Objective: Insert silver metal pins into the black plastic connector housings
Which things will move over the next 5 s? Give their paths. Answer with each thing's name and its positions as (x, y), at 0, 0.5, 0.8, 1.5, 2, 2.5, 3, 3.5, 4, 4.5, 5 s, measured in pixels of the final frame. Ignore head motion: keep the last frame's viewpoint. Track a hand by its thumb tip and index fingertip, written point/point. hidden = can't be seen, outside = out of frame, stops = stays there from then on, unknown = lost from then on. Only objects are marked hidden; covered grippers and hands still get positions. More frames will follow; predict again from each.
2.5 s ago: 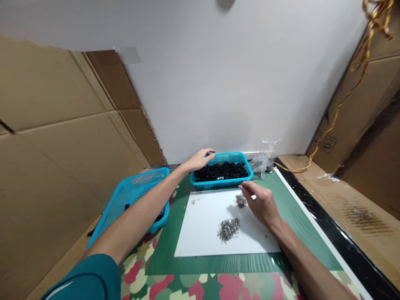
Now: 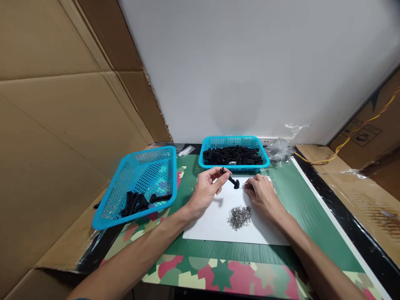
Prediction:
black plastic connector housing: (230, 178) (224, 186) (226, 190) (224, 188) (231, 183) (235, 197) stops
silver metal pin: hidden (251, 173) (236, 186) (234, 189) (244, 182) (242, 191) (242, 193) (240, 192) (238, 191) (239, 190) hidden
left hand: (229, 172)/(228, 173) (230, 182)/(233, 185) (238, 193)/(235, 195) (234, 188)/(234, 195) (238, 193)/(242, 194) (237, 204)/(224, 213) (237, 200)/(222, 214) (236, 198)/(221, 213) (236, 196)/(221, 212) (233, 192)/(220, 208) (232, 195)/(221, 210)
right hand: (249, 186)/(246, 189) (247, 177)/(249, 182) (236, 185)/(239, 190) (235, 189)/(233, 191) (245, 182)/(246, 184) (243, 191)/(244, 195) (244, 196)/(243, 198) (243, 193)/(243, 198) (239, 192)/(243, 199) (239, 191)/(239, 196) (247, 181)/(244, 186)

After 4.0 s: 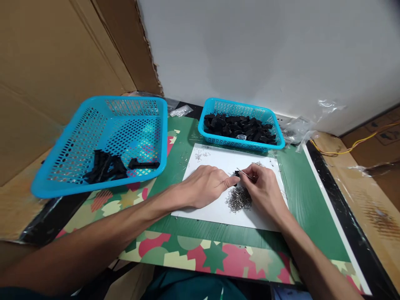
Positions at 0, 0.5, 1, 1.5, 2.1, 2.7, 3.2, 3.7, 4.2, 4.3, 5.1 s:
black plastic connector housing: (237, 175) (236, 174) (236, 176) (235, 176) (236, 176) (237, 177) (238, 174) (231, 151) (204, 127) (206, 128) (203, 132)
left hand: (240, 178)/(216, 192) (236, 173)/(216, 188) (234, 176)/(216, 190) (235, 178)/(217, 191) (234, 178)/(216, 189) (234, 178)/(218, 190) (236, 174)/(214, 188) (233, 162)/(230, 169) (210, 133)/(202, 134) (209, 133)/(203, 136) (205, 133)/(204, 144)
right hand: (240, 173)/(243, 181) (240, 171)/(238, 176) (256, 162)/(248, 166) (244, 178)/(249, 185) (262, 161)/(261, 167) (251, 163)/(252, 170) (249, 160)/(250, 168) (283, 156)/(273, 158) (250, 170)/(243, 170) (253, 168)/(247, 168) (213, 160)/(207, 156)

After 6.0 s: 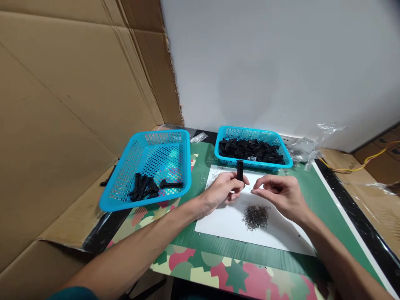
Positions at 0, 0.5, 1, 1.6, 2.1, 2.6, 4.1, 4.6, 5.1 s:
black plastic connector housing: (240, 172) (249, 181) (244, 178) (244, 177) (249, 182) (248, 182) (249, 189) (246, 185) (260, 183)
silver metal pin: (251, 192) (255, 195) (252, 186) (253, 189) (248, 193) (248, 192) (243, 201) hidden hidden
left hand: (248, 184)/(247, 183) (259, 191)/(249, 198) (257, 186)/(250, 190) (249, 181)/(248, 197) (251, 184)/(245, 201) (250, 184)/(245, 200) (245, 182)/(242, 205) (243, 177)/(240, 203) (254, 185)/(254, 182)
right hand: (252, 190)/(255, 193) (258, 193)/(258, 197) (256, 188)/(253, 189) (261, 191)/(255, 194) (258, 196)/(251, 198) (257, 196)/(250, 197) (245, 200)/(250, 203) (252, 190)/(246, 180) (263, 180)/(257, 181)

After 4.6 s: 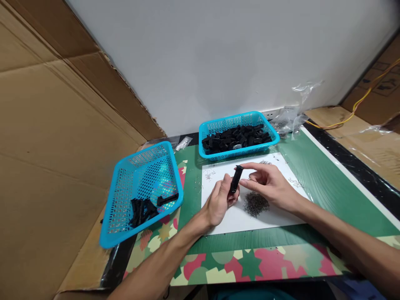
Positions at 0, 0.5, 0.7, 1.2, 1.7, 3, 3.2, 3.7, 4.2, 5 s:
black plastic connector housing: (236, 179) (247, 173) (248, 170) (250, 175) (248, 184) (233, 150) (207, 107) hidden hidden hidden
black plastic connector housing: (168, 200) (168, 200) (168, 200) (168, 200) (168, 200) (168, 200) (168, 200) (168, 200) (168, 200) (158, 194)
left hand: (228, 173)/(236, 198) (239, 178)/(243, 173) (246, 183)/(239, 173) (244, 183)/(243, 177) (245, 189)/(244, 191) (227, 152)/(224, 150) (213, 110)/(207, 111) unknown
right hand: (240, 183)/(235, 173) (248, 170)/(245, 172) (249, 166)/(247, 168) (264, 154)/(256, 155) (245, 168)/(251, 172) (270, 151)/(270, 155) (274, 152)/(273, 156) (278, 151)/(274, 156) (283, 155)/(278, 157) (268, 164)/(259, 159)

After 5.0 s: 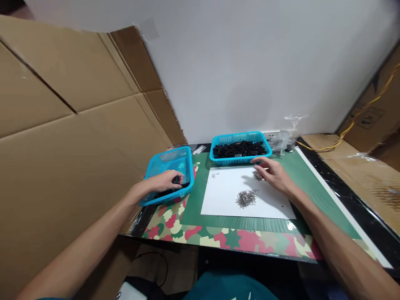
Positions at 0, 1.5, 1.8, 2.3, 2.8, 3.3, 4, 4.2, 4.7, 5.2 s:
black plastic connector housing: (177, 180) (242, 172) (243, 176) (240, 175) (239, 175) (241, 175) (243, 171) (244, 172) stops
silver metal pin: hidden (250, 175) (244, 175) (244, 177) (243, 178) (245, 181) (243, 177) (242, 178) (242, 182) (242, 183)
left hand: (184, 188)/(182, 186) (243, 176)/(243, 171) (243, 174)/(244, 177) (244, 176)/(242, 182) (243, 180)/(242, 182) (244, 182)/(246, 182) (243, 181)/(238, 163) (244, 181)/(239, 163) (242, 183)/(243, 167) (241, 183)/(242, 171)
right hand: (256, 166)/(252, 164) (249, 176)/(251, 178) (245, 180)/(246, 180) (245, 178)/(243, 180) (245, 179)/(245, 182) (248, 181)/(247, 184) (246, 179)/(243, 181) (245, 181)/(243, 183) (245, 184)/(246, 189) (245, 186)/(245, 191)

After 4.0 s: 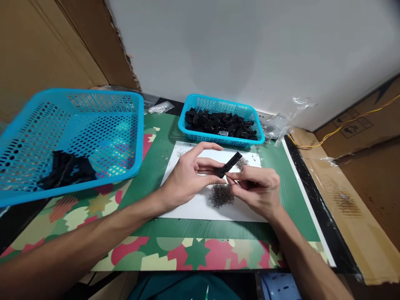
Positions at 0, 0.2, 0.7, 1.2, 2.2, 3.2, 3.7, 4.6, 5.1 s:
black plastic connector housing: (228, 165) (228, 167) (227, 171) (227, 171) (223, 174) (219, 177) (217, 178) (217, 161) (216, 156)
silver metal pin: (226, 175) (225, 177) (224, 182) (223, 183) hidden hidden hidden hidden hidden
left hand: (228, 182)/(222, 152) (228, 183)/(224, 151) (225, 185)/(229, 160) (222, 185)/(227, 166) (225, 182)/(224, 172) (214, 181)/(216, 179) (215, 182)/(217, 181) (216, 170)/(214, 165) (218, 164)/(216, 156)
right hand: (230, 179)/(226, 181) (229, 181)/(226, 185) (228, 187)/(229, 195) (228, 189)/(226, 196) (229, 176)/(226, 179) (218, 163)/(224, 169) (221, 165)/(225, 172) (243, 158)/(240, 163) (231, 179)/(230, 183)

